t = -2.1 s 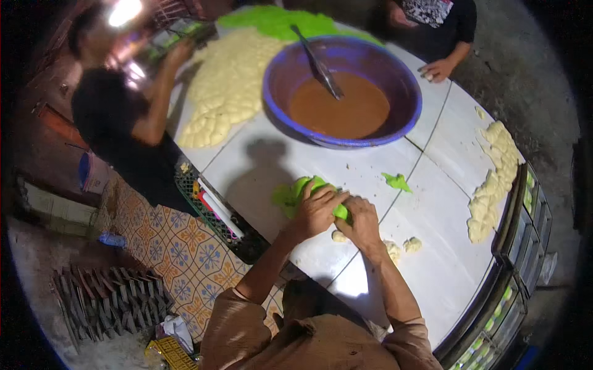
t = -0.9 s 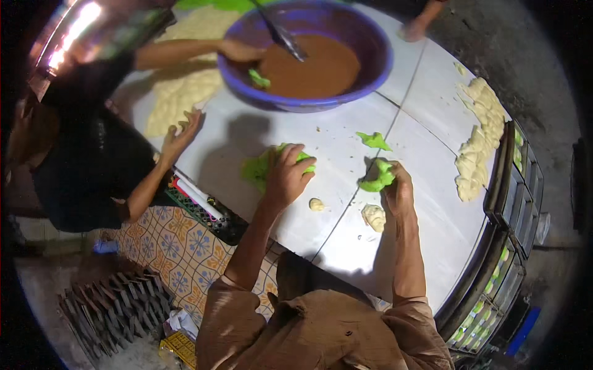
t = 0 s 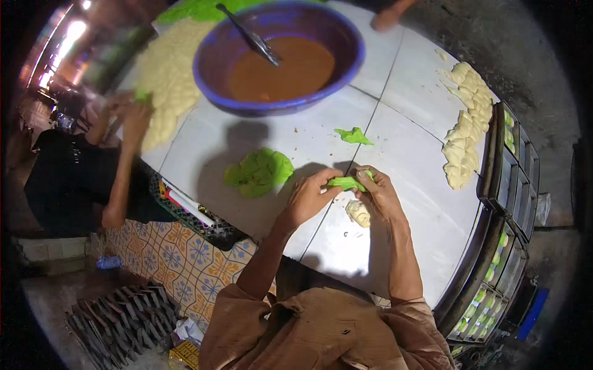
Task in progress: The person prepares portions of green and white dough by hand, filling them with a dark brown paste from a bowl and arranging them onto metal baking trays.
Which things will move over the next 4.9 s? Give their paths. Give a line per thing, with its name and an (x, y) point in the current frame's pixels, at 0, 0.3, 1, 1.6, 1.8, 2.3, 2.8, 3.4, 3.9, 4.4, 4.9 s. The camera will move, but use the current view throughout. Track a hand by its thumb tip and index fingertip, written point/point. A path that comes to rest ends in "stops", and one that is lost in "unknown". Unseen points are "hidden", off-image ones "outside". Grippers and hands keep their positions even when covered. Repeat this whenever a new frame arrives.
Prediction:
green dough portion: (350, 182) (359, 176) (358, 175) (349, 166) (316, 144) (297, 114) (280, 89) (358, 158) (379, 185) (397, 198) (402, 227)
white dough portion: (359, 214) (359, 214) (359, 214) (359, 214) (359, 214) (359, 214) (359, 214) (359, 214) (359, 214) (369, 207) (379, 200)
left hand: (340, 188)/(338, 171) (347, 188)/(348, 174) (350, 176)/(349, 167) (368, 169)/(339, 130) (335, 155)/(288, 131) (279, 186)/(276, 174) (288, 175)/(286, 163) (339, 155)/(344, 152) (380, 171)/(381, 164) (394, 193)/(400, 184) (394, 207)/(392, 199)
right hand: (354, 174)/(354, 171) (349, 179)/(350, 175) (357, 169)/(352, 163) (356, 148)/(347, 145) (314, 131)/(309, 118) (293, 97)/(294, 93) (263, 85)/(265, 87) (360, 175)/(366, 142) (384, 183)/(381, 175) (395, 198)/(404, 187) (404, 235)/(407, 220)

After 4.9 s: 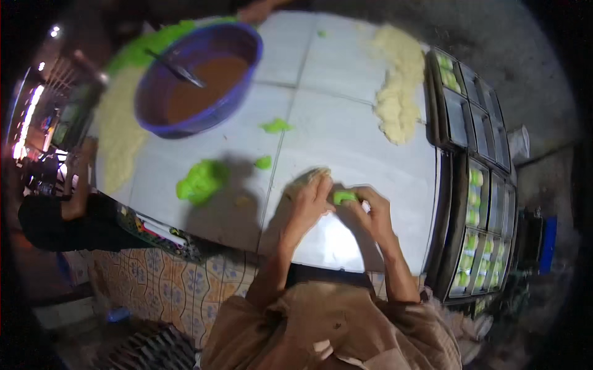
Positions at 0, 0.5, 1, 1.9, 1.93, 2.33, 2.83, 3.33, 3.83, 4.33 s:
green dough portion: (345, 197) (351, 206) stops
white dough portion: (313, 178) (299, 196) (300, 192) (306, 197) (304, 197) (298, 189) (243, 156) (225, 130) (210, 107) (278, 132)
left hand: (327, 179)/(328, 174) (292, 218)/(289, 207) (296, 211)/(279, 187) (303, 203)/(299, 184) (300, 203)/(296, 184) (282, 188)/(250, 167) (268, 177)/(236, 158) (220, 200)/(215, 191) (221, 164)/(221, 155) (262, 135)/(268, 133)
right hand: (345, 202)/(345, 188) (347, 213)/(348, 194) (305, 191)/(301, 182) (305, 193)/(305, 182) (304, 195)/(304, 182) (293, 191)/(297, 183) (225, 132)/(228, 132) (216, 121)/(217, 113) (194, 98)/(200, 101) (278, 138)/(278, 118)

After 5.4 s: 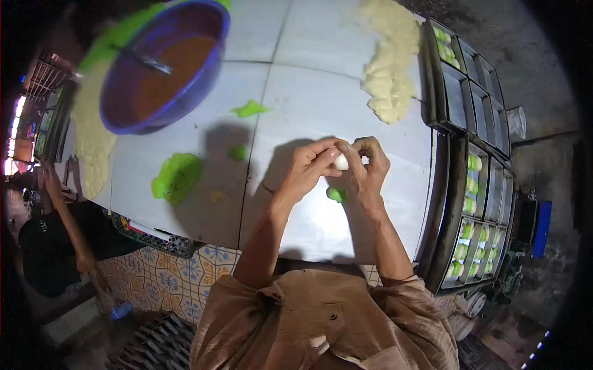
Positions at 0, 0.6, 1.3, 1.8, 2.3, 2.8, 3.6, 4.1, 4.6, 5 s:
white dough portion: (340, 161) (336, 183) hidden hidden hidden hidden hidden (338, 183) stops
green dough portion: (249, 109) (249, 109) (249, 109) (252, 113) (260, 139) (272, 139) (266, 150) (252, 153) (215, 136) (221, 90)
left hand: (338, 150)/(344, 145) (322, 176)/(312, 154) (279, 177)/(268, 160) (258, 152)/(226, 123) (262, 148)/(251, 129) (247, 154)/(246, 147) (251, 161)/(246, 144) (249, 153)/(246, 140) (233, 129)/(201, 106) (248, 121)/(223, 108)
right hand: (340, 150)/(348, 145) (345, 179)/(345, 172) (295, 139)/(296, 124) (252, 104)/(250, 93) (253, 139)/(256, 136) (262, 138)/(262, 141) (269, 142)/(265, 140) (252, 149)/(253, 145) (217, 136)/(215, 122) (232, 65)/(222, 70)

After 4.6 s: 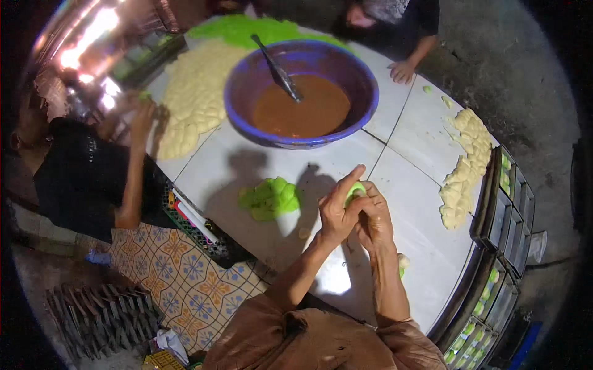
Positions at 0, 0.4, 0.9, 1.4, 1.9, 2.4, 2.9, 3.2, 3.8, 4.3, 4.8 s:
green dough portion: (356, 192) (359, 153) (331, 100) (313, 139) (370, 126) (395, 157) (391, 168) (408, 177) (407, 218) (402, 254) (405, 254)
left hand: (365, 192)/(352, 162) (366, 188)/(344, 164) (326, 202)/(323, 185) (314, 207)/(313, 191) (356, 139)/(366, 141) (379, 150)/(381, 151) (391, 155)/(391, 156) (401, 172)/(404, 167) (410, 204)/(408, 206) (389, 238)/(386, 225) (378, 253)/(379, 241)
right hand: (356, 193)/(355, 180) (379, 140)/(368, 138) (336, 92)/(333, 94) (309, 137)/(312, 140) (381, 111)/(371, 112) (386, 167)/(399, 147) (394, 175)/(393, 166) (408, 178)/(411, 172) (411, 221)/(418, 208) (409, 255)/(408, 246) (387, 264)/(406, 248)

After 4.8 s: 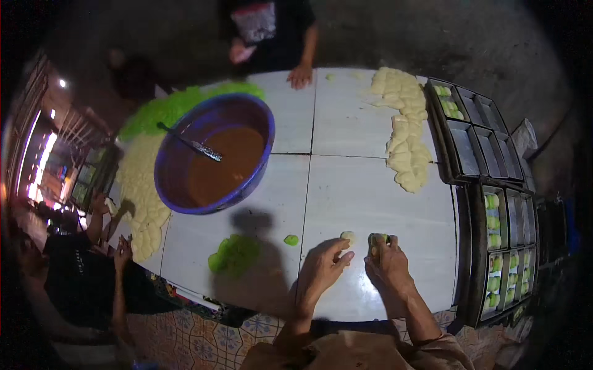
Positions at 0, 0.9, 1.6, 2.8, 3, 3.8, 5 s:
green dough portion: (376, 255) (511, 270) hidden hidden hidden hidden hidden
white dough portion: (375, 248) (517, 263) hidden hidden hidden hidden hidden
green dough portion: (377, 240) (521, 255) hidden hidden hidden hidden hidden
white dough portion: hidden hidden hidden hidden hidden (408, 181) (403, 251)
left hand: (349, 253)/(346, 241) (352, 242)/(349, 234) (361, 261)/(357, 251) (259, 274)/(256, 263) (250, 279)/(248, 270) (372, 208)/(370, 196) (389, 266)/(383, 260)
right hand: (366, 257)/(376, 233) (517, 260)/(520, 257) (501, 207)/(504, 208) (396, 241)/(358, 250) (268, 189)/(270, 169) (416, 176)/(422, 182) (413, 249)/(414, 244)

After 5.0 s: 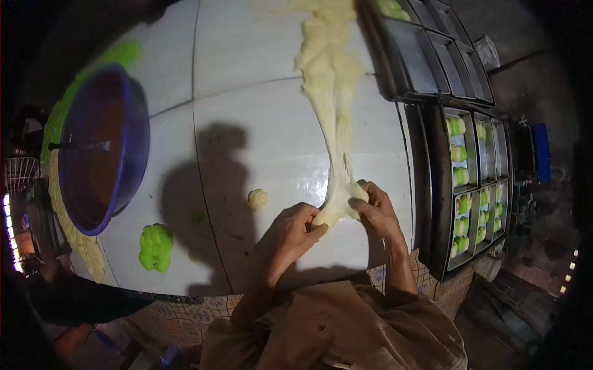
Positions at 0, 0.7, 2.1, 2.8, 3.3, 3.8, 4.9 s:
white dough portion: (340, 203) (337, 205) (389, 220) (281, 161) (246, 128) (220, 98) (141, 171)
left hand: (325, 224)/(318, 216) (331, 183)/(331, 180) (345, 206)/(348, 203) (278, 179)/(259, 152) (261, 122)/(248, 105) (247, 201)/(239, 172) (216, 251)/(206, 226)
right hand: (353, 200)/(354, 192) (352, 195)/(352, 177) (382, 218)/(385, 210) (284, 163)/(289, 143) (270, 110)/(248, 110) (228, 80)/(221, 80) (133, 177)/(136, 172)

